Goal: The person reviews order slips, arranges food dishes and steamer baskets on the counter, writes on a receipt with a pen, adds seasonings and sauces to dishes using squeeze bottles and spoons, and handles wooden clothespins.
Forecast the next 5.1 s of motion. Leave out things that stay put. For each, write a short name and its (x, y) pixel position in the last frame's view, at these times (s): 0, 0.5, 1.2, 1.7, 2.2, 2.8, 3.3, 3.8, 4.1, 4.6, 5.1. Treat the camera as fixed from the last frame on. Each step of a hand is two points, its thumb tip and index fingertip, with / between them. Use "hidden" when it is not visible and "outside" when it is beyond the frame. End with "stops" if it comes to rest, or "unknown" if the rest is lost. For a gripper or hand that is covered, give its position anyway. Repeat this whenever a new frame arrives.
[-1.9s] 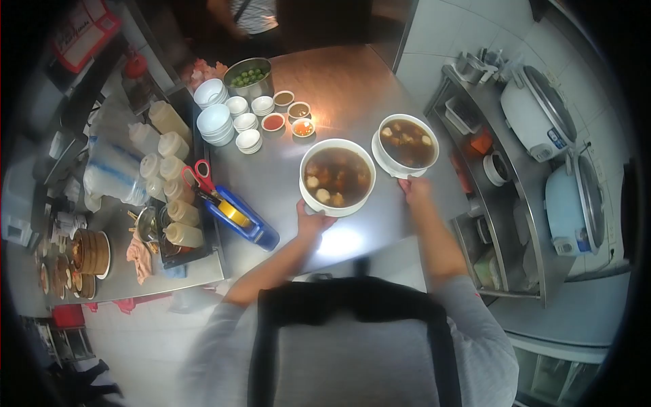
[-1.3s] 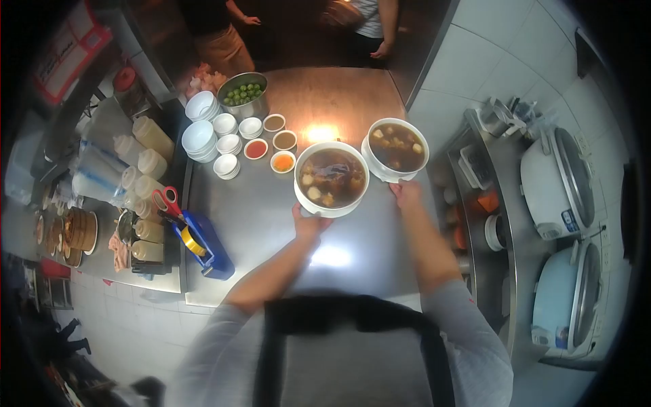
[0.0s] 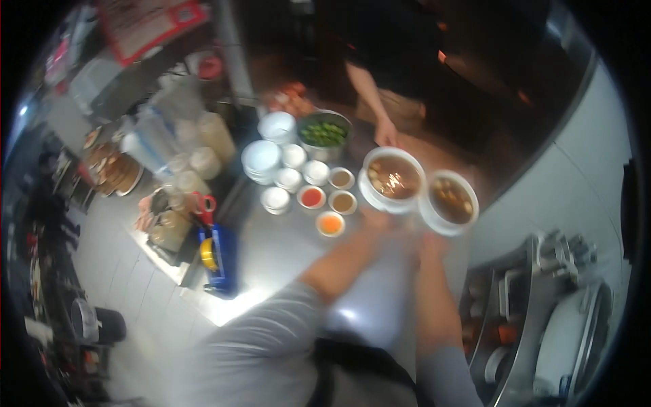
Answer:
large white bowl of soup on a saucer: (392, 179) (398, 166) (398, 166) (398, 166) (398, 166) hidden hidden hidden hidden hidden hidden
left hand: (384, 212)/(375, 203) (260, 377)/(281, 367) (97, 266)/(101, 258) (99, 243)/(102, 240) (105, 180)/(107, 162) (102, 177)/(104, 160) (117, 192)/(114, 181) (123, 192)/(121, 180) (123, 190)/(122, 180) (105, 223)/(109, 219) (103, 211)/(108, 209)
right hand: (433, 231)/(435, 230) (427, 294)/(438, 287) (89, 225)/(84, 220) (112, 219)/(115, 212) (113, 182)/(123, 157) (110, 178)/(121, 152) (121, 185)/(133, 158) (126, 188)/(136, 163) (125, 164)/(129, 158) (71, 86)/(71, 83) (71, 72)/(69, 64)

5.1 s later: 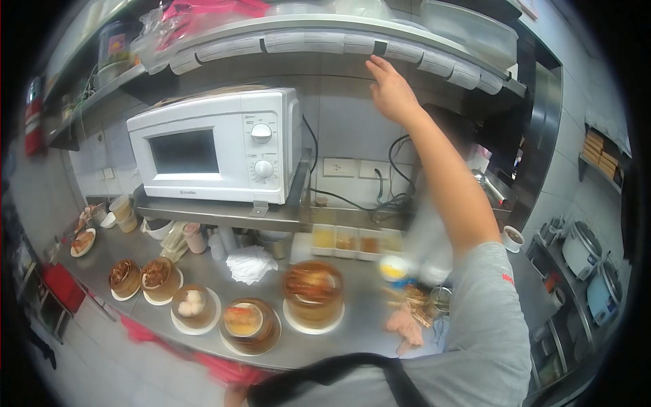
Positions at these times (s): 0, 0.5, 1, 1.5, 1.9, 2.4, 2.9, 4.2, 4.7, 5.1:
short white order slip: hidden hidden hidden (232, 50) (232, 50) (232, 50) (242, 62) (382, 330) stops
left hand: (248, 379)/(249, 373) (254, 374)/(253, 367) (250, 378)/(245, 369) (242, 399)/(237, 395) (229, 392)/(223, 387) (229, 381)/(224, 375) (228, 388)/(223, 381) (376, 347)/(374, 335) stops
right hand: (377, 86)/(369, 63) (372, 60)/(363, 37) (330, 57)/(318, 34) (183, 73)/(163, 67) (191, 15)/(184, 19) (247, 67)/(239, 54) (259, 76)/(256, 69) (508, 201)/(506, 195) (512, 212)/(506, 201) (494, 184)/(491, 180)

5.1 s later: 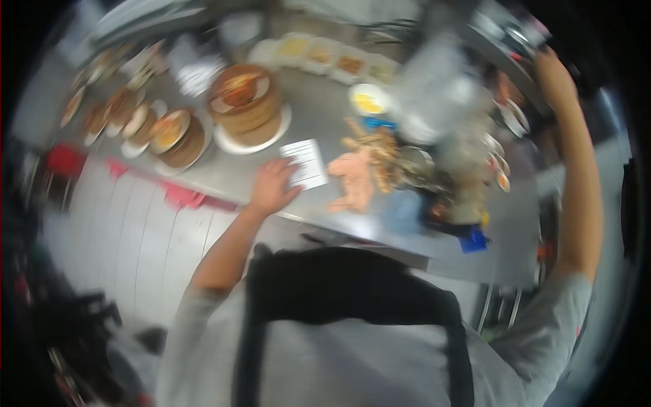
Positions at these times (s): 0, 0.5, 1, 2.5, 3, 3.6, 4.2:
short white order slip: (304, 165) (294, 165) (290, 156) (287, 163) (289, 163) (289, 151) (289, 151)
white marker pen: hidden hidden hidden (326, 177) (339, 166) (349, 202) (433, 197)
left hand: (298, 188)/(298, 166) (296, 186)/(291, 158) (362, 231)/(364, 224) (293, 184)/(292, 164) (294, 185)/(293, 156) (340, 222)/(340, 173) (316, 181)/(332, 164)

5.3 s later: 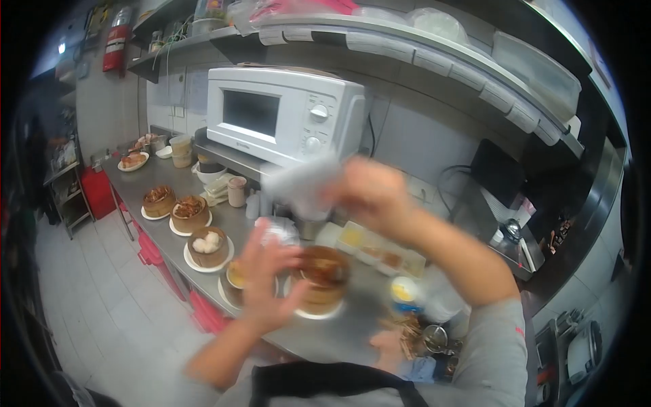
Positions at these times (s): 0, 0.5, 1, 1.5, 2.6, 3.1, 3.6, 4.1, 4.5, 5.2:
single bamboo steamer of brown meat on a plate: (190, 214) (190, 214) (190, 214) (190, 214) (193, 208) (168, 198) (342, 384) outside outside (521, 344)
short white order slip: (302, 183) (346, 51) hidden hidden hidden hidden hidden hidden hidden hidden
left hand: (300, 281)/(275, 237) (123, 268)/(102, 246) (130, 261)/(112, 242) (215, 289)/(214, 276) (182, 211)/(181, 209) (148, 207)/(152, 202) (297, 364)/(308, 358) outside (503, 391)/(495, 394) (529, 373)/(526, 369)
right hand: (345, 198)/(331, 190) (336, 54)/(332, 44) (284, 56)/(299, 50) (257, 314)/(277, 291) (268, 315)/(280, 293) (280, 326)/(287, 311) (423, 391)/(404, 372) outside outside (537, 344)/(532, 342)

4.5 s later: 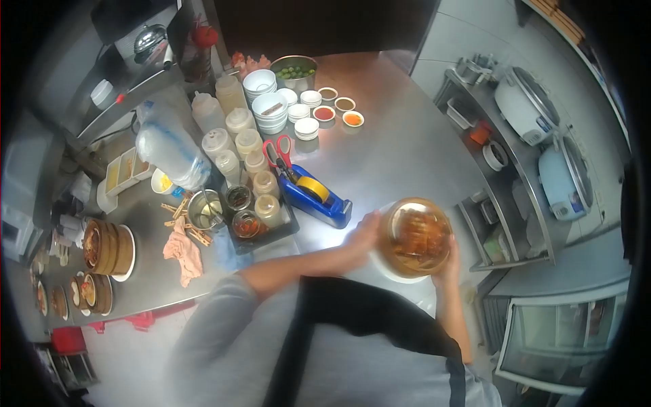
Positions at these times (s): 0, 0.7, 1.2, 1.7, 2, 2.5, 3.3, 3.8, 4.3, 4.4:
single bamboo steamer of brown meat on a plate: (412, 239) (404, 115) (390, 93) stops
wooden clothespin: hidden hidden (198, 233) (186, 231) (312, 203) (426, 93) hidden hidden hidden hidden
long white printed order slip: hidden hidden hidden hidden hidden hidden hidden hidden (128, 285) (149, 287)
left hand: (376, 214)/(376, 215) (398, 178)/(395, 166) (204, 237)/(198, 239) (183, 237)/(184, 244) (318, 215)/(311, 208) (377, 158)/(364, 152) (366, 207)/(346, 191) outside/(198, 400) (148, 335)/(143, 330) (149, 321)/(145, 317)
right hand: (452, 238)/(441, 225) (426, 108)/(418, 107) (415, 86)/(409, 89) (352, 170)/(345, 167) (345, 208)/(326, 200) (431, 88)/(432, 89) (420, 22)/(419, 19) unknown

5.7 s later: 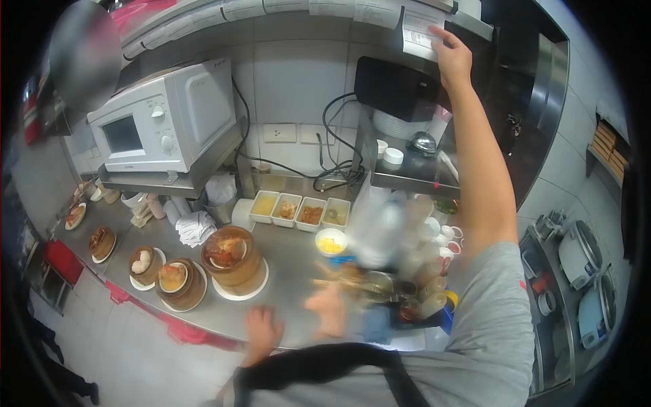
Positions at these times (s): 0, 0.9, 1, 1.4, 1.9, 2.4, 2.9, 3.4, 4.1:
long white printed order slip: (422, 32) (336, 114) (287, 227) (283, 310) (282, 309) (354, 103) (393, 18) (376, 32) (386, 21)
left hand: (281, 324)/(273, 310) (269, 323)/(264, 310) (256, 323)/(250, 311) (274, 326)/(272, 314) (265, 324)/(257, 311) (270, 322)/(258, 307) (270, 322)/(256, 309) (271, 322)/(256, 308) (265, 324)/(250, 311)
right hand: (434, 43)/(431, 29) (357, 108)/(353, 84) (303, 236)/(300, 211) (293, 316)/(289, 304) (294, 315)/(289, 303) (373, 122)/(365, 95) (405, 32)/(403, 10) (395, 34)/(391, 12) (396, 29)/(383, 10)

